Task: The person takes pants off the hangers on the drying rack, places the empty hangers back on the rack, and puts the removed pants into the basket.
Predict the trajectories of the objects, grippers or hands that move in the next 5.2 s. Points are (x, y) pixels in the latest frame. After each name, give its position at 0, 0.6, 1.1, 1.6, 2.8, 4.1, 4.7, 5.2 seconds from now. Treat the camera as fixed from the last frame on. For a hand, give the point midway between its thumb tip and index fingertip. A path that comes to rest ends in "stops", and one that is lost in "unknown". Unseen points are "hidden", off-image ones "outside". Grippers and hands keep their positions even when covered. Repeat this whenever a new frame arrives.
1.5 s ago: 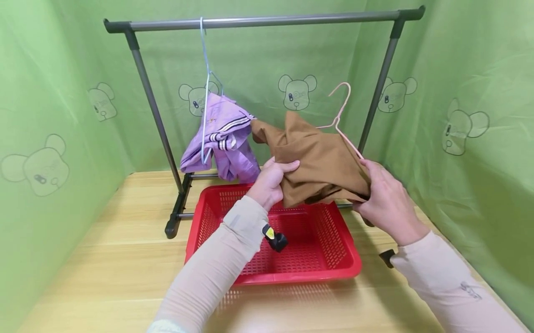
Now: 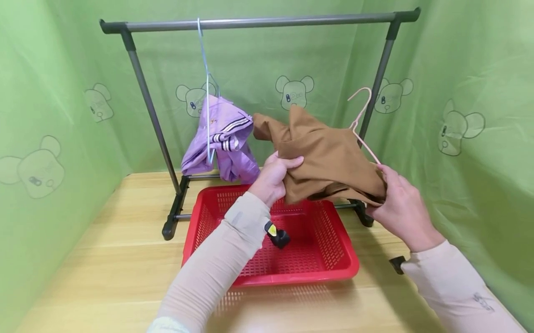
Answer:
brown pants: (323, 159) (323, 156) (322, 155) (321, 153) (320, 158) (322, 170) (321, 174) (318, 179)
left hand: (314, 154) (313, 150) (309, 147) (306, 146) (305, 148) (305, 157) (304, 161) (301, 166)
right hand: (384, 187) (387, 186) (389, 187) (392, 188) (403, 170) (403, 166) stops

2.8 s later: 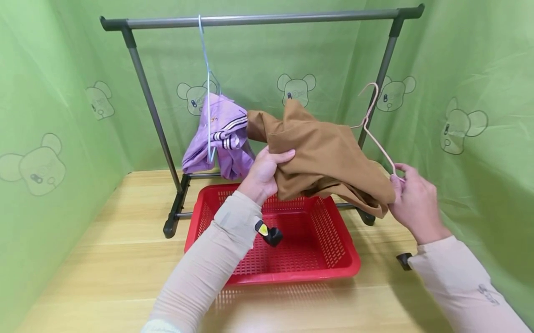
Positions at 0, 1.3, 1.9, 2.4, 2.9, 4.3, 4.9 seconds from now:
brown pants: (321, 156) (323, 168) (322, 172) (319, 178) (318, 183) (317, 195) (321, 198)
left hand: (306, 147) (307, 155) (306, 160) (302, 165) (300, 169) (295, 178) (296, 177)

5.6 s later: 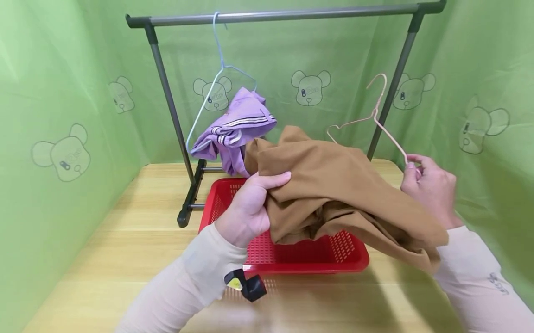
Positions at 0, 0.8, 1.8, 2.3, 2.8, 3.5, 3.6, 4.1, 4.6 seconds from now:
brown pants: (337, 194) (336, 200) (297, 201) (296, 204) (293, 205) (291, 210) (290, 212) (289, 214) (291, 219)
left hand: (304, 169) (301, 175) (287, 185) (286, 187) (282, 187) (278, 187) stops

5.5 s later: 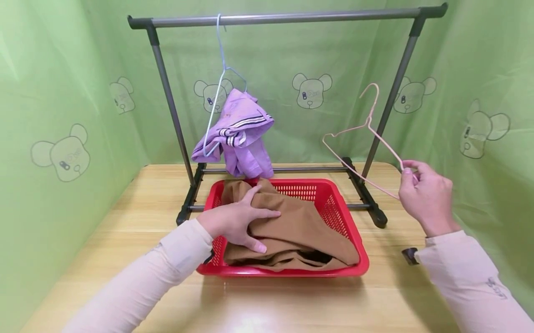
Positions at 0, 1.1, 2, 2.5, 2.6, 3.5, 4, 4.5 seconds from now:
brown pants: (290, 230) (287, 232) (283, 232) (276, 231) stops
pink hanger: (368, 142) (367, 143) (364, 139) (366, 138) (366, 138) (363, 136) (364, 130) (365, 122)
left hand: (286, 230) (280, 240) (272, 245) (271, 235) (270, 232) (234, 200) (219, 215) (223, 221)
right hand: (415, 166) (414, 166) (412, 162) (414, 162) (414, 162) (412, 161) (414, 157) (415, 149)

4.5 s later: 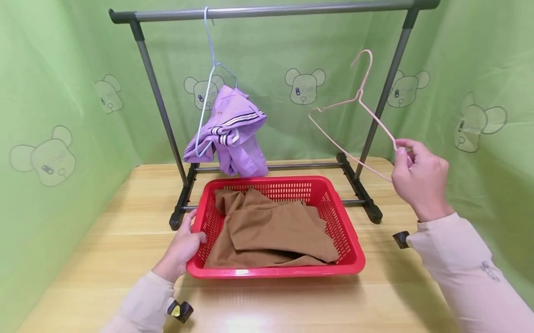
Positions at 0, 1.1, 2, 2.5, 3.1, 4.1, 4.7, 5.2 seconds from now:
pink hanger: (359, 117) (365, 89) (368, 73) (368, 69) (362, 81) stops
right hand: (410, 145) (418, 120) (422, 104) (419, 97) (410, 101) (404, 124) (403, 145) (399, 169)

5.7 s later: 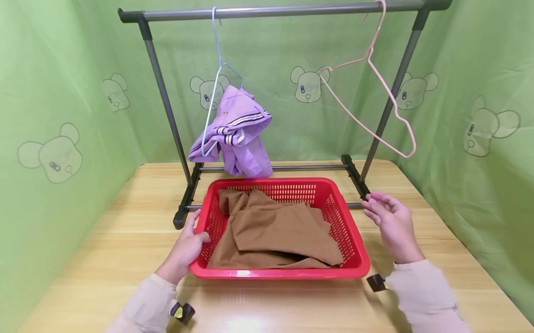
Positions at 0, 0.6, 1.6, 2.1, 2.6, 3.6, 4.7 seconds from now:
purple pants with striped trim: (236, 131) (236, 131) (236, 131) (238, 131) (240, 132) (247, 135) (248, 132)
left hand: (219, 222) (212, 202) (209, 135) (224, 127) (230, 126) (216, 120) (213, 116)
right hand: (379, 197) (363, 204) (355, 208) stops

